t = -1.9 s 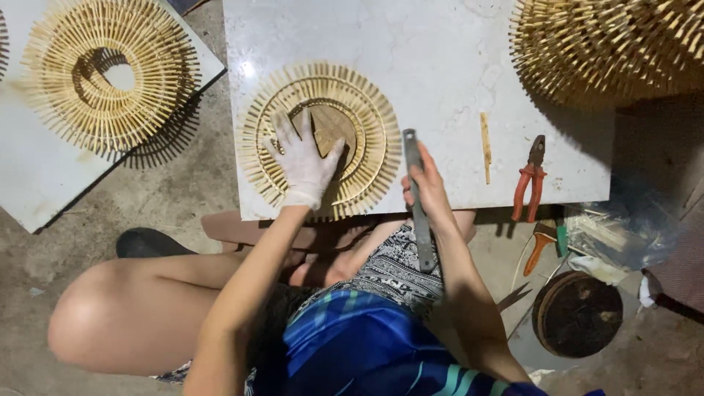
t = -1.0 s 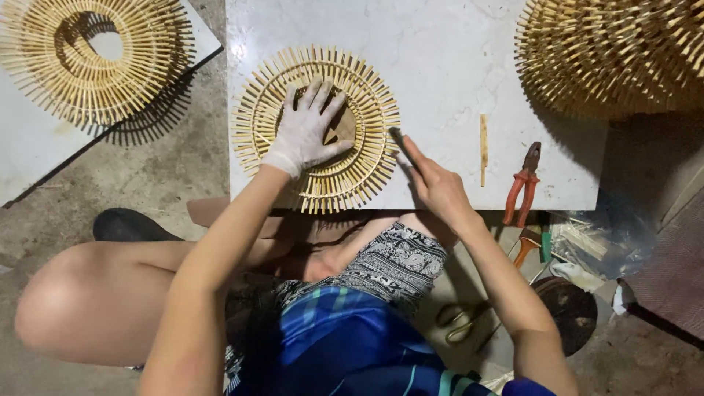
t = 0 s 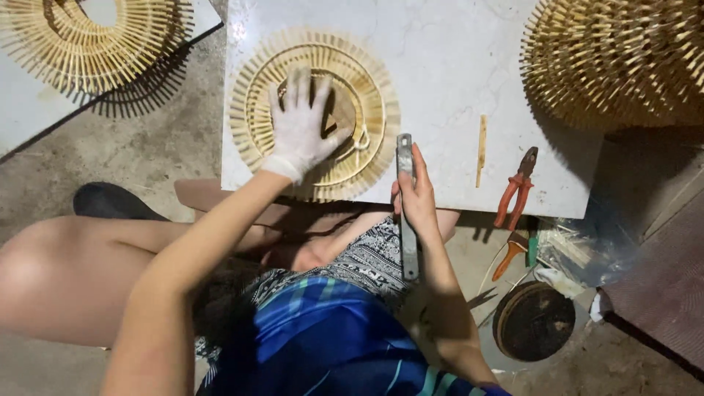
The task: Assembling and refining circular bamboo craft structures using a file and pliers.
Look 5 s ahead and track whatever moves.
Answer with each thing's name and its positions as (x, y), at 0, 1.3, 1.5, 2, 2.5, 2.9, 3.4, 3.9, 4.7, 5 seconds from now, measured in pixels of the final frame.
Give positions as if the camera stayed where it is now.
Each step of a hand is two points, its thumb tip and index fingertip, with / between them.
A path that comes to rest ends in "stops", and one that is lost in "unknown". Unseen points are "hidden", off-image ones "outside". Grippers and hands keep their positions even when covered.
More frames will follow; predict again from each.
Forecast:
flat grey metal file: (407, 207) (409, 195) (412, 198) (423, 153) (415, 191) (411, 195) (484, 186) (433, 199) (415, 210) (408, 205)
small flat bamboo stick: (481, 151) (481, 151) (481, 151) (481, 151) (481, 151) (481, 151) (477, 150) (372, 155) (376, 181) (373, 174)
left hand: (346, 129)/(319, 74) (343, 127)/(331, 81) (340, 127)/(331, 83) (341, 136)/(342, 95) (348, 129)/(343, 92) (337, 118)/(317, 79) (332, 152)/(331, 137) (368, 148)/(373, 143) (364, 178)/(365, 169) (359, 160)/(360, 165)
right hand: (403, 175)/(418, 145) (408, 157)/(420, 132) (405, 160)/(413, 133) (409, 122)/(410, 95) (408, 154)/(414, 129) (405, 157)/(410, 133) (477, 159)/(486, 162) (409, 176)/(408, 172) (397, 187)/(391, 182) (385, 190)/(381, 182)

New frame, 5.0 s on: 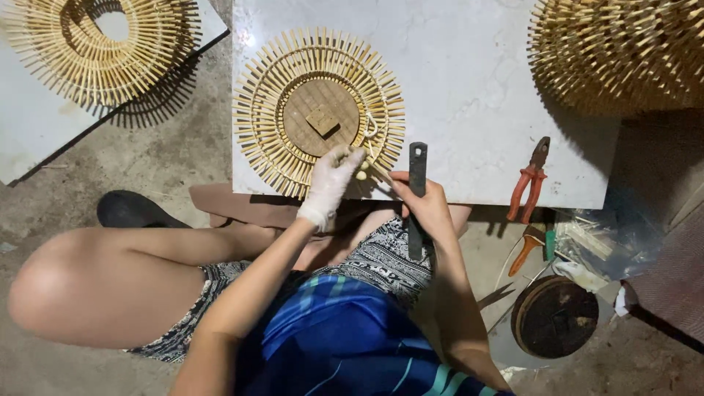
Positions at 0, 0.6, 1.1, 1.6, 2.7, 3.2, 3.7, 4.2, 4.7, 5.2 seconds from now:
circular woven bamboo ring: (319, 114) (318, 112) (313, 113) (314, 108) (322, 103) (321, 112) (321, 112) (315, 104) stops
round wooden disc with square block: (321, 117) (321, 115) (318, 115) (320, 110) (327, 106) (323, 114) (323, 114) (318, 107) stops
flat grey metal file: (417, 201) (428, 175) (431, 169) (432, 153) (405, 186) (400, 181) (404, 228) (420, 157) (412, 131) (424, 132)
small flat bamboo stick: (381, 172) (402, 156) (397, 145) (405, 134) (421, 127) (386, 166) (358, 157) (400, 156) (395, 136) (398, 132)
left hand: (367, 158)/(368, 163) (339, 123)/(329, 76) (344, 126)/(329, 82) (339, 121)/(317, 72) (342, 116)/(310, 74) (387, 178)/(372, 140) (330, 136)/(342, 136) (342, 121)/(324, 67) (340, 111)/(308, 69) (327, 113)/(284, 80)
right hand: (393, 187)/(389, 179) (417, 161)/(421, 155) (419, 159)/(422, 151) (421, 141)/(424, 132) (406, 137)/(391, 146) (398, 169)/(391, 175) (387, 228)/(382, 222) (413, 163)/(417, 155) (406, 136)/(410, 135) (415, 138)/(418, 141)

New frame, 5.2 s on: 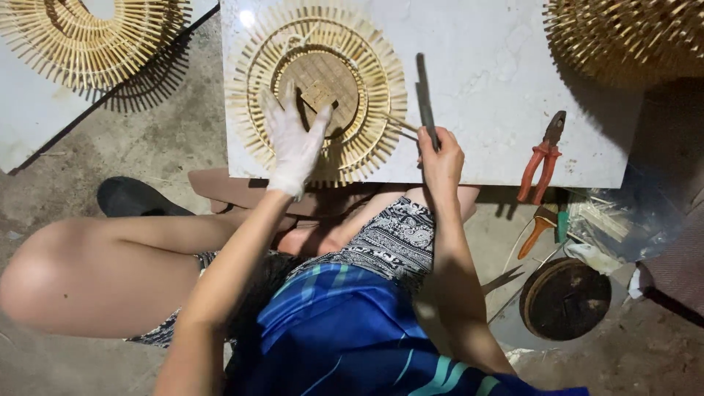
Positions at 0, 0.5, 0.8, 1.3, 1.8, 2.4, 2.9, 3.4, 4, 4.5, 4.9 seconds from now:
flat grey metal file: (430, 123) (416, 132) (419, 125) (415, 120) (424, 121) (419, 169) (419, 175) (409, 177) (441, 96) (424, 90) (437, 107)
small flat bamboo stick: (403, 124) (395, 133) (394, 127) (397, 122) (401, 123) (431, 179) (430, 187) (418, 194) (403, 103) (396, 100) (404, 114)
left hand: (329, 105)/(285, 72) (336, 105)/(318, 56) (337, 104)/(312, 59) (335, 105)/(306, 52) (338, 104)/(307, 54) (340, 109)/(311, 58) (344, 102)/(298, 57) (342, 103)/(301, 64) (338, 104)/(306, 55) (338, 104)/(305, 55) (334, 107)/(290, 57)
right hand: (421, 129)/(424, 132) (408, 135)/(413, 137) (411, 133)/(415, 133) (412, 127)/(417, 126) (415, 130)/(415, 133) (420, 155)/(400, 157) (421, 160)/(400, 163) (411, 165)/(390, 167) (425, 102)/(435, 96) (414, 95)/(424, 92) (424, 113)/(431, 111)

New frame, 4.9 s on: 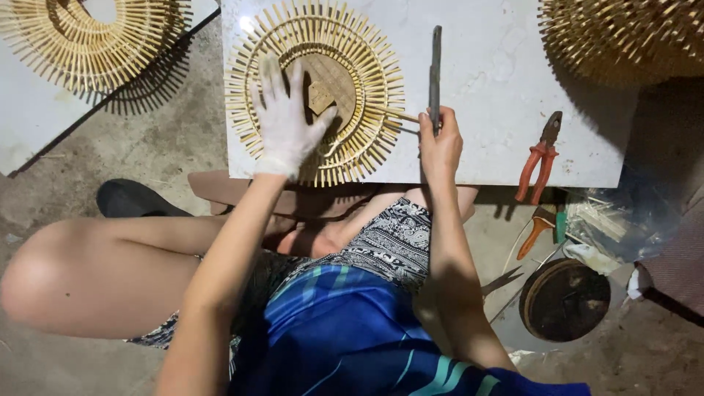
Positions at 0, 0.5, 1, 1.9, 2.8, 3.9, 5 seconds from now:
flat grey metal file: (435, 108) (420, 102) (424, 110) (427, 139) (446, 154) (422, 102) (419, 104)
small flat bamboo stick: (401, 116) (392, 113) (392, 121) hidden (449, 200) (394, 110) (389, 107)
left hand: (333, 109)/(288, 60) (336, 106)/(304, 57) (331, 112)/(284, 63) (355, 131)/(317, 66) (356, 135)/(347, 89) (337, 113)/(322, 60) (340, 106)/(315, 55)
right hand: (422, 114)/(429, 112) (409, 110)/(420, 106) (413, 118)/(421, 115) (431, 144)/(434, 146) (443, 163)/(456, 161) (407, 109)/(418, 110) (405, 112)/(411, 111)

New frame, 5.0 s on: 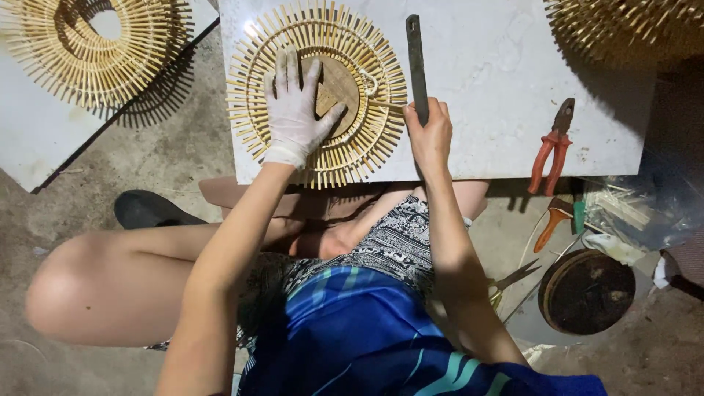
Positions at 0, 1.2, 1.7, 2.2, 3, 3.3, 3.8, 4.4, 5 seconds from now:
circular woven bamboo ring: (317, 95) (317, 99) (317, 96) (316, 93) (323, 100) (374, 68) (339, 49) (322, 92) (313, 88)
round wooden disc with square block: (321, 98) (321, 102) (320, 97) (321, 94) (324, 96) (320, 83) stops
flat grey metal file: (421, 99) (432, 135) (436, 116) (420, 109) (502, 116) (503, 105) (495, 112) stops
small flat bamboo stick: (392, 105) (432, 160) (404, 116) (396, 113) (487, 103) (492, 92) (493, 107) stops
left hand: (342, 106)/(314, 57) (357, 143)/(335, 77) (336, 109)/(309, 58) (334, 98)/(296, 59) (347, 136)/(338, 120) (352, 97)/(345, 94) (220, 54)/(254, 47) (252, 96)/(256, 91) (310, 100)/(254, 34)
right hand: (408, 109)/(415, 107) (422, 133)/(412, 137) (419, 127)/(425, 117) (411, 119)/(417, 112) (500, 116)/(510, 111) (492, 100)/(506, 88) (436, 47)/(436, 38) (393, 77)/(399, 63) (372, 91)/(394, 40)

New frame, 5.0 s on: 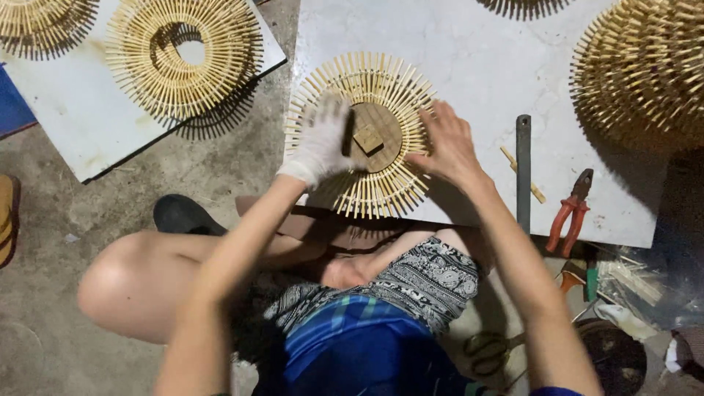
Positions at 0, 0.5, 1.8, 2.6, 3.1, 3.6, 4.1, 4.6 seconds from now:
circular woven bamboo ring: (363, 135) (372, 146) (398, 158) (377, 145) (373, 142) (372, 141) stops
round wooden disc with square block: (368, 137) (368, 137) (417, 161) (403, 150) (399, 144) (395, 143) stops
flat grey metal file: (524, 176) (524, 176) (524, 176) (528, 177) (473, 213) (458, 211) (476, 210) (463, 207)
left hand: (359, 146)/(320, 85) (358, 193)/(356, 122) (392, 203)/(381, 126) (393, 163)/(389, 108) (399, 183)/(393, 105) stops
right hand: (415, 143)/(441, 101) (401, 182)/(405, 124) (419, 196)/(438, 141) (519, 183)/(534, 182) (477, 201)/(470, 186) (463, 199)/(457, 183) (479, 201)/(474, 184) (468, 197)/(463, 179)

